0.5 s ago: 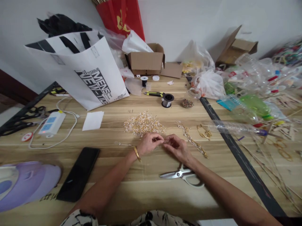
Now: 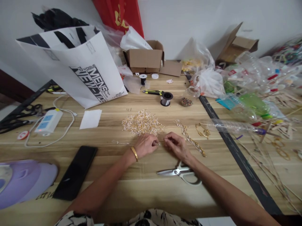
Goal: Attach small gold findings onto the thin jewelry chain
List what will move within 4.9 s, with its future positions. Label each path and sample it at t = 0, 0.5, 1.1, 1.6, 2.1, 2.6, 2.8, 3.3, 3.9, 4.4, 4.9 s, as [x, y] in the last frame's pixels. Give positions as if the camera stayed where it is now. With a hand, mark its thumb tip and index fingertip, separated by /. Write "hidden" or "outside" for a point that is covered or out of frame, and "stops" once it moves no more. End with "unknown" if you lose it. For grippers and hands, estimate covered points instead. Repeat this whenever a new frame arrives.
thin jewelry chain with small beads: [160, 144] [160, 145] [159, 144] [160, 144] [160, 145] [160, 145] [160, 145] [159, 145] [157, 148] [154, 149] [152, 149]
left hand: [157, 146]/[158, 145] [157, 146]/[158, 148] [156, 147]/[159, 147] [158, 146]/[159, 147] [157, 148]/[159, 148] [158, 147]/[158, 147] [158, 147]/[158, 148] [159, 151]/[158, 147] [152, 152]/[154, 151] [144, 147]/[147, 148] [140, 147]/[142, 150]

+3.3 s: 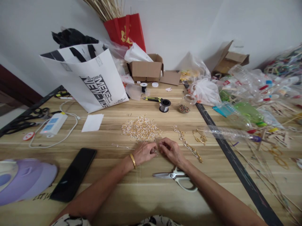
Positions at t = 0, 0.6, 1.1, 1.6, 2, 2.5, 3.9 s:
thin jewelry chain with small beads: [157, 149] [154, 152] [151, 153] [150, 153] [148, 153] [152, 150] [143, 153]
left hand: [156, 155]/[156, 152] [150, 155]/[151, 155] [142, 151]/[145, 152] [138, 151]/[140, 154] [136, 152]/[137, 155] [152, 147]/[152, 146] [157, 132]/[157, 134]

